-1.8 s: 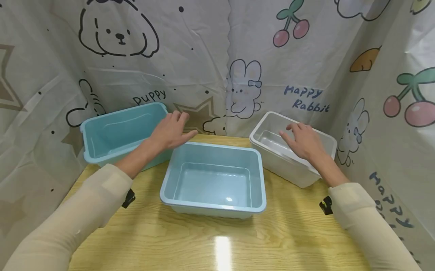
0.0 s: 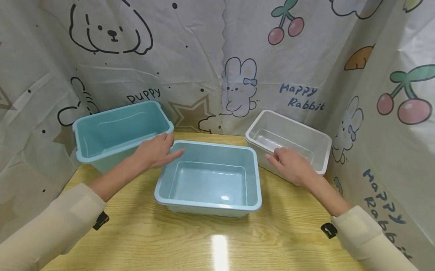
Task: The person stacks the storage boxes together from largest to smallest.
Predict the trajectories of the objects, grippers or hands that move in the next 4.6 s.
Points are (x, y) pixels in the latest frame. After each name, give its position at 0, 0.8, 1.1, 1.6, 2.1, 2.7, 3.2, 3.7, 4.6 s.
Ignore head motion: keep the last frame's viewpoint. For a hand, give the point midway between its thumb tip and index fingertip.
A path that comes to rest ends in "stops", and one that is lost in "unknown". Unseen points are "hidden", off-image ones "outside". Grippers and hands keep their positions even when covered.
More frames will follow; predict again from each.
light blue storage box: (209, 178) (209, 178) (209, 178) (209, 178) (209, 178) (209, 178) (210, 181) (213, 187) (214, 194)
left hand: (173, 149) (167, 159) (166, 161) (165, 163) (165, 164) (163, 166) (162, 168) (164, 173) (163, 182)
right hand: (264, 159) (257, 170) (255, 173) (252, 175) (249, 176) (250, 178) (253, 178) (256, 185) (257, 192)

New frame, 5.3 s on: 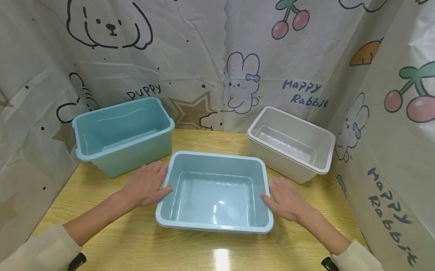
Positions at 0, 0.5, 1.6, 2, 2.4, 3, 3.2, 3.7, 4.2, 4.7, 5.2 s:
left hand: (163, 181) (167, 179) (200, 145) (212, 140) (222, 137) (240, 125) (248, 124) (252, 123) stops
right hand: (260, 192) (256, 190) (279, 174) (290, 168) (302, 164) (315, 162) (318, 162) (322, 162) (322, 160) (322, 161) (319, 162)

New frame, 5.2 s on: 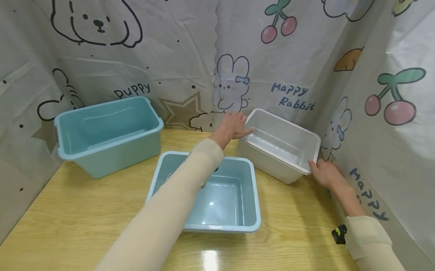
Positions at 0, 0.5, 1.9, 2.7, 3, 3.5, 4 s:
white storage box: (279, 145) (279, 145) (279, 145) (273, 145) (271, 143) (268, 138) (266, 136)
left hand: (243, 124) (241, 124) (237, 127) (232, 128) (229, 126) (222, 122) (218, 122)
right hand: (306, 163) (305, 162) (306, 163) (303, 161) (303, 158) (300, 153) (300, 151)

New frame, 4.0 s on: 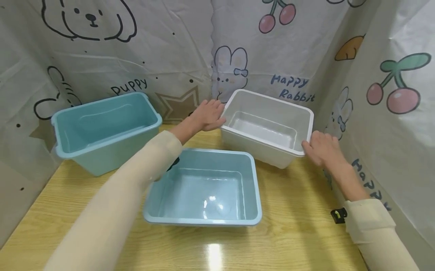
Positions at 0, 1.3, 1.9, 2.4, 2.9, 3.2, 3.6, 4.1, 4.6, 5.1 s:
white storage box: (266, 129) (254, 113) (245, 112) (233, 111) (222, 120) (219, 127) (216, 138) (214, 150) (213, 155) (213, 158)
left hand: (217, 116) (195, 109) (181, 112) (162, 115) (144, 128) (138, 138) (129, 153) (128, 162) (130, 166) (132, 169)
right hand: (301, 143) (296, 131) (292, 131) (289, 133) (284, 141) (283, 147) (281, 156) (277, 163) (276, 167) (274, 170)

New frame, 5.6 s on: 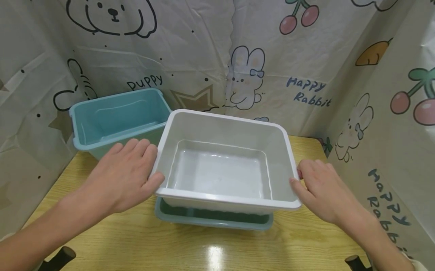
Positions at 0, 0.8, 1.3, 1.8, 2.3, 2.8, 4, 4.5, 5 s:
white storage box: (227, 162) (223, 170) (222, 173) (220, 176) (219, 178) (218, 179) (217, 183) stops
left hand: (150, 168) (151, 174) (151, 179) (152, 181) (152, 183) (152, 186) (153, 190) stops
right hand: (286, 177) (280, 186) (277, 189) (275, 190) (272, 192) (270, 194) (266, 197) stops

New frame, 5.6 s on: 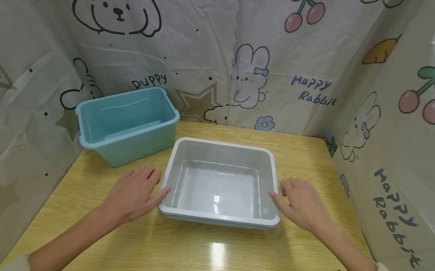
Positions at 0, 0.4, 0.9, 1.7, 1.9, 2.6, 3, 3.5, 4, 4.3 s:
left hand: (160, 184) (147, 161) (129, 144) (97, 138) (94, 138) (88, 133) stops
right hand: (271, 193) (275, 174) (268, 155) (246, 126) (239, 120) (221, 107) (209, 107) (195, 105) (184, 104) (180, 106)

